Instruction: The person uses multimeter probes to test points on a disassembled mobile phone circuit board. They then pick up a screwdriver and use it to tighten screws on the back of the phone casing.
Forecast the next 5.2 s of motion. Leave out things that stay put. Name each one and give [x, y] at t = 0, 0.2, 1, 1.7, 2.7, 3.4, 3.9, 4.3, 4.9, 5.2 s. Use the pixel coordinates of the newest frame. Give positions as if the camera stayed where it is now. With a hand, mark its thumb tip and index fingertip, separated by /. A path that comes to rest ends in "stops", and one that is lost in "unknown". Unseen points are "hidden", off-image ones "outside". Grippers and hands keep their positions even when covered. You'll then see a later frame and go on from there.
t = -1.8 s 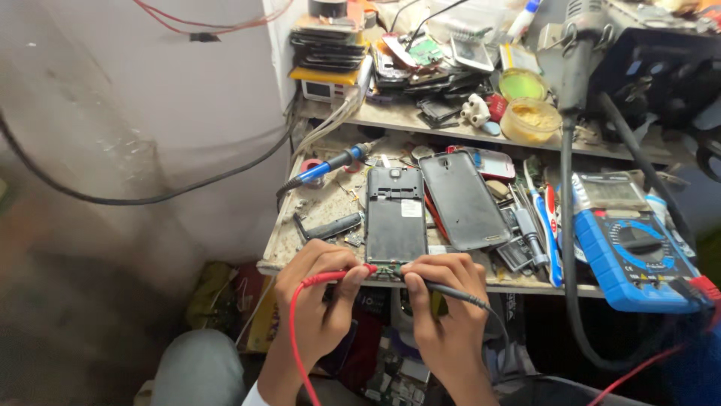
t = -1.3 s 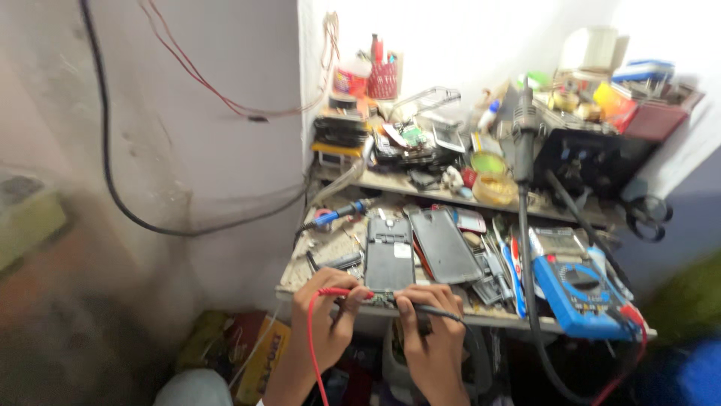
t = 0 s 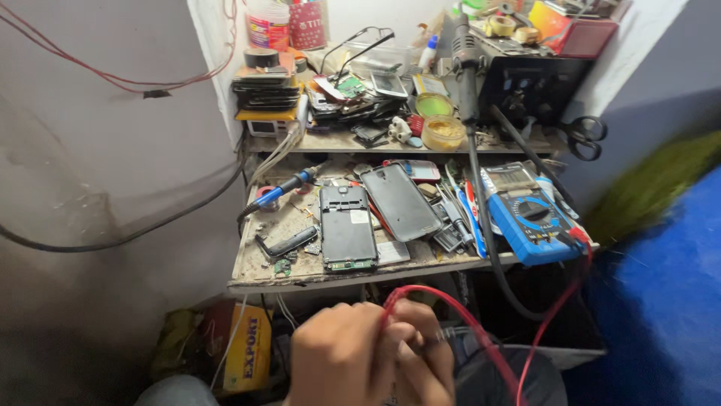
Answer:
red multimeter probe: [391, 302] [458, 352] hidden hidden hidden hidden hidden hidden hidden hidden
black multimeter probe: [428, 337] [485, 403] hidden hidden hidden hidden hidden hidden hidden hidden
opened black smartphone: [347, 226] [347, 226] [347, 226] [347, 226] [344, 202] [269, 283] [202, 277] [245, 269] [292, 260] [298, 266]
black phone bottom cover piece: [290, 242] [290, 242] [290, 242] [290, 242] [290, 242] [292, 238] [293, 235] [302, 225] [331, 327] [327, 338]
left hand: [401, 329]/[380, 330] [456, 392]/[437, 382] [465, 389]/[467, 338] [405, 330]/[387, 311] [355, 327]/[337, 313] [221, 274]/[292, 239] [113, 280]/[195, 232] [193, 257]/[241, 221] [234, 247]/[283, 213] [241, 251]/[293, 219]
right hand: [395, 312]/[394, 293] [438, 323]/[439, 305] [548, 328]/[560, 319] [412, 299]/[418, 277] [338, 221]/[366, 185] [273, 325]/[286, 255] [318, 234]/[291, 225] [321, 219]/[309, 215] [349, 330]/[349, 306] [349, 336]/[336, 320]

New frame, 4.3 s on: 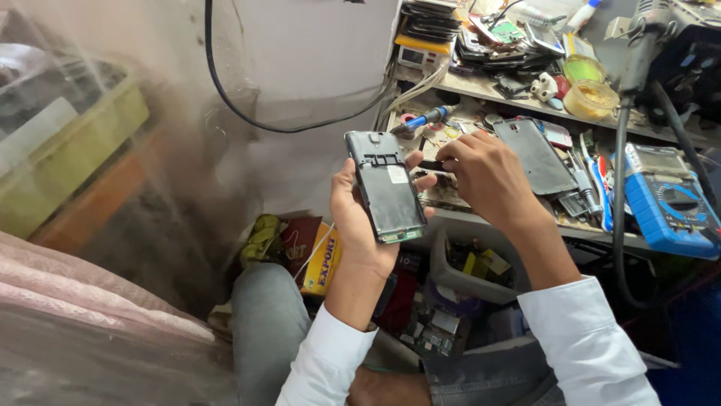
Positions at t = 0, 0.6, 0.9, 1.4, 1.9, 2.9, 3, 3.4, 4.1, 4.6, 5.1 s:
opened black smartphone: [385, 186] [430, 191] [433, 198] [445, 201] [444, 203] [432, 214] [432, 209] [489, 199] [494, 197] [436, 225] [433, 226]
black phone bottom cover piece: [435, 165] [450, 262] [451, 268] [448, 262] [447, 263] [446, 264] [447, 259] [504, 261] [507, 259] [469, 264] [469, 267]
left hand: [347, 162]/[395, 142] [385, 163]/[434, 144] [389, 168]/[441, 153] [399, 172]/[464, 165] [398, 173]/[463, 167] [389, 191]/[440, 178] [390, 190]/[444, 177] [487, 228]/[491, 204] [501, 263]/[494, 208] [394, 188]/[456, 188] [381, 190]/[439, 180]
right hand: [454, 165]/[445, 157] [466, 269]/[474, 247] [470, 272]/[468, 253] [459, 276]/[460, 240] [465, 274]/[458, 244] [473, 267]/[452, 250] [478, 275]/[461, 255] [523, 249]/[524, 265] [520, 252]/[529, 221] [512, 226]/[513, 206] [528, 192]/[541, 178]

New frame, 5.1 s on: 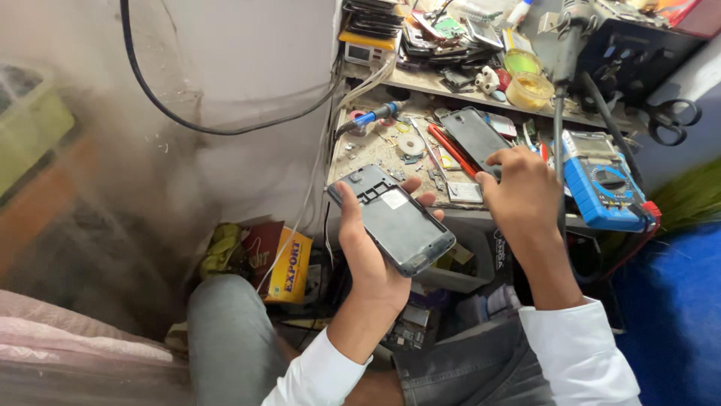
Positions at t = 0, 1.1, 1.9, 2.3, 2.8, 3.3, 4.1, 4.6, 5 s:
opened black smartphone: [392, 219] [418, 180] [441, 162] [428, 159] stops
black phone bottom cover piece: [429, 256] [427, 223] [439, 192] stops
silver precision screwdriver: hidden [543, 190] [593, 171] [588, 189] [553, 178] [523, 142] [534, 142] [517, 220] [537, 235]
left hand: [335, 187]/[393, 173] [376, 153]/[404, 150] [426, 151]/[410, 133] [453, 234]/[434, 255] [430, 302]/[424, 311] [435, 321]/[426, 310] [439, 322]/[431, 318] [487, 243]/[473, 220] [493, 250]/[486, 240]
right hand: [480, 177]/[491, 163] [532, 207]/[542, 183] [578, 173]/[586, 160] [584, 162]/[593, 164] [534, 183]/[567, 146] [502, 146]/[559, 118] [513, 145]/[570, 116] [527, 217]/[544, 192] [542, 231]/[567, 202]

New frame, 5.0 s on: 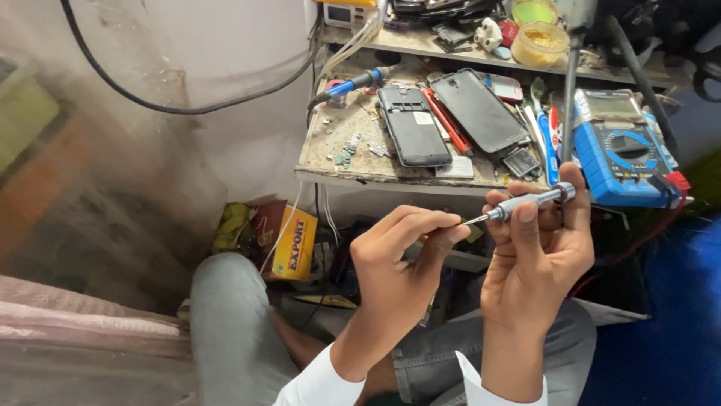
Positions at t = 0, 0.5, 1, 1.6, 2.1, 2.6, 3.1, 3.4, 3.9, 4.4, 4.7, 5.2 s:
silver precision screwdriver: [518, 205] [558, 230] [558, 230] [546, 227] [552, 229] [548, 227] [553, 227] [548, 227] [546, 229] [551, 229] [529, 190] [458, 122]
left hand: [464, 224]/[454, 213] [491, 257]/[482, 239] [493, 258]/[485, 241] [486, 251]/[480, 237] [480, 246]/[474, 233] [481, 249]/[474, 234] [488, 256]/[474, 221] [478, 252]/[466, 227] [477, 248]/[467, 232] [499, 277]/[456, 210] [427, 209]/[405, 187] [418, 179]/[399, 139]
right hand: [526, 201]/[565, 166] [564, 236]/[622, 192] [570, 235]/[623, 191] [556, 230]/[610, 190] [540, 229]/[622, 192] [533, 231]/[611, 188] [536, 228]/[620, 192] [527, 228]/[625, 193] [525, 229]/[625, 194] [529, 226]/[636, 189] [494, 186]/[602, 163] [435, 132]/[503, 89]

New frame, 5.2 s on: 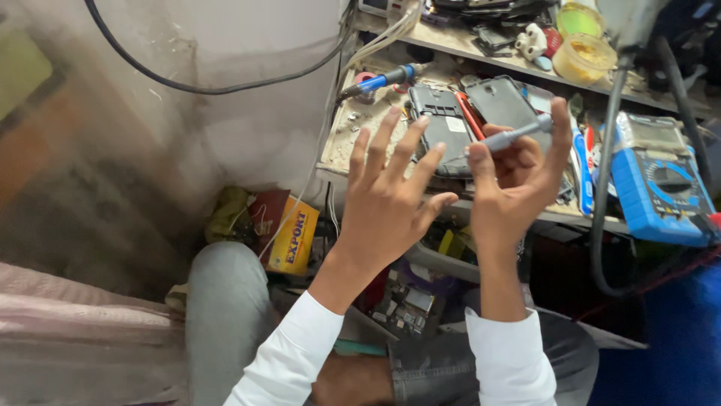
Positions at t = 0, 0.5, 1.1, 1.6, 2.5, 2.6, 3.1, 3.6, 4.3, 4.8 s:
silver precision screwdriver: [501, 140] [487, 146] [482, 159] [486, 168] [480, 170] [478, 170] [477, 173] [498, 188] [513, 209] [571, 257]
left hand: [451, 197]/[436, 151] [445, 195]/[425, 150] [442, 202]/[425, 161] [440, 204]/[429, 158] [440, 202]/[429, 159] [440, 202]/[429, 159] [440, 203]/[429, 160] [436, 192]/[429, 181] [448, 209]/[440, 201] [470, 251]/[464, 232]
right hand: [473, 147]/[558, 111] [466, 156]/[556, 116] [469, 165]/[555, 131] [476, 168]/[552, 147] [468, 175]/[535, 151] [467, 174]/[534, 152] [468, 177]/[531, 153] [480, 189]/[583, 170] [491, 210]/[616, 198] [547, 247]/[711, 264]

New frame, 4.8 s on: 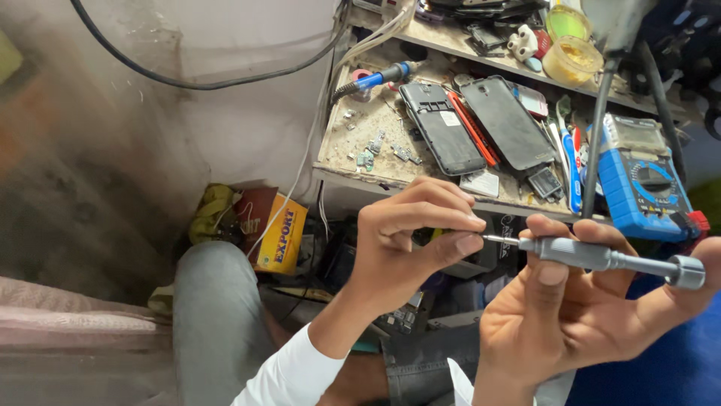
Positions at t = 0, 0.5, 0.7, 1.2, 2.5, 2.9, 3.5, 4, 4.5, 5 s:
silver precision screwdriver: [576, 254] [600, 266] [604, 269] [602, 267] [599, 265] [597, 266] [584, 275] [577, 260] [587, 259] [587, 260]
left hand: [479, 250]/[474, 230] [495, 272]/[490, 252] [497, 273]/[491, 254] [497, 268]/[490, 247] [499, 268]/[493, 253] [501, 267]/[493, 251] [497, 264]/[488, 252] [494, 254]/[486, 241] [502, 264]/[489, 242] [503, 262]/[495, 245]
right hand: [555, 245]/[705, 259] [585, 271]/outside [588, 267]/outside [585, 264]/outside [578, 263]/outside [576, 263]/[720, 277] [568, 258]/[685, 279] [557, 257]/[677, 264] [577, 250]/[690, 248] [578, 248]/[686, 253]

